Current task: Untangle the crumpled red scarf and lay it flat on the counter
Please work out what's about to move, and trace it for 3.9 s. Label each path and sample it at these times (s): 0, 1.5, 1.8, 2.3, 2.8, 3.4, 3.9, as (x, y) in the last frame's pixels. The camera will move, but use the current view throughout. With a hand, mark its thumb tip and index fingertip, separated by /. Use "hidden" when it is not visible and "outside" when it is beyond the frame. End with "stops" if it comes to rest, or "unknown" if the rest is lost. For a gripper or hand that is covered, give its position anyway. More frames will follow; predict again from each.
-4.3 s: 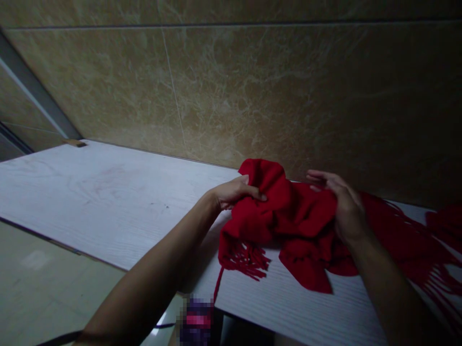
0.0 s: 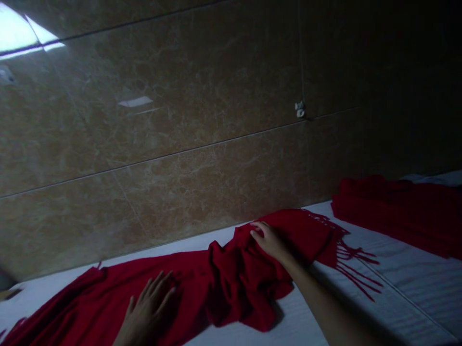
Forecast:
red fringed scarf: (217, 284) (190, 286) (201, 288) (196, 291) (195, 292) (191, 296) (186, 293)
right hand: (252, 231)/(248, 226) (254, 248)/(254, 237) (252, 249)/(254, 238) (247, 254)/(248, 240) (236, 257)/(232, 249) outside/(239, 325) (242, 293)/(240, 295)

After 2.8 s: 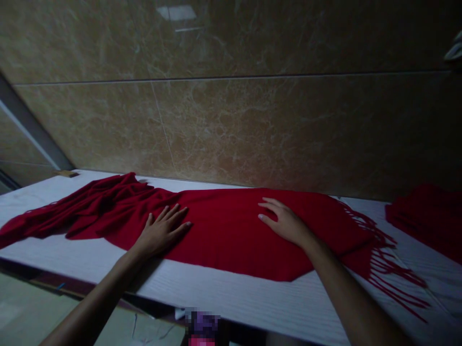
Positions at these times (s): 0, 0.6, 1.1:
right hand: (260, 214)/(257, 206) (259, 289)/(252, 267) (264, 246)/(259, 246)

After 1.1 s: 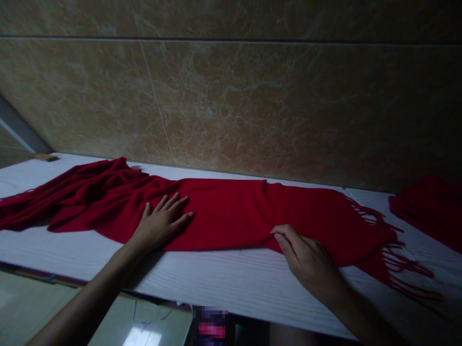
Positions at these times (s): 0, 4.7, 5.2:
red fringed scarf: (209, 215) (217, 231) (206, 233)
right hand: (276, 239)/(270, 239) (333, 204)/(333, 195) (335, 204)/(333, 194)

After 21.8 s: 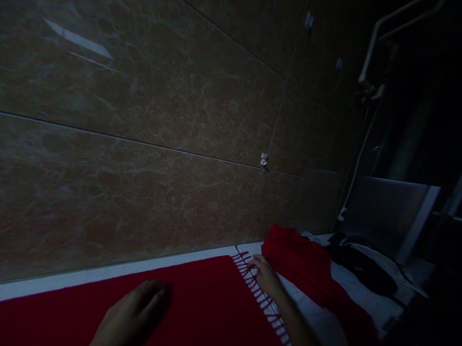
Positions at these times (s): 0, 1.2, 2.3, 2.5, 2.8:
right hand: (261, 276)/(247, 268) (264, 277)/(252, 273) (265, 275)/(255, 278) (265, 275)/(254, 280) (271, 285)/(257, 285)

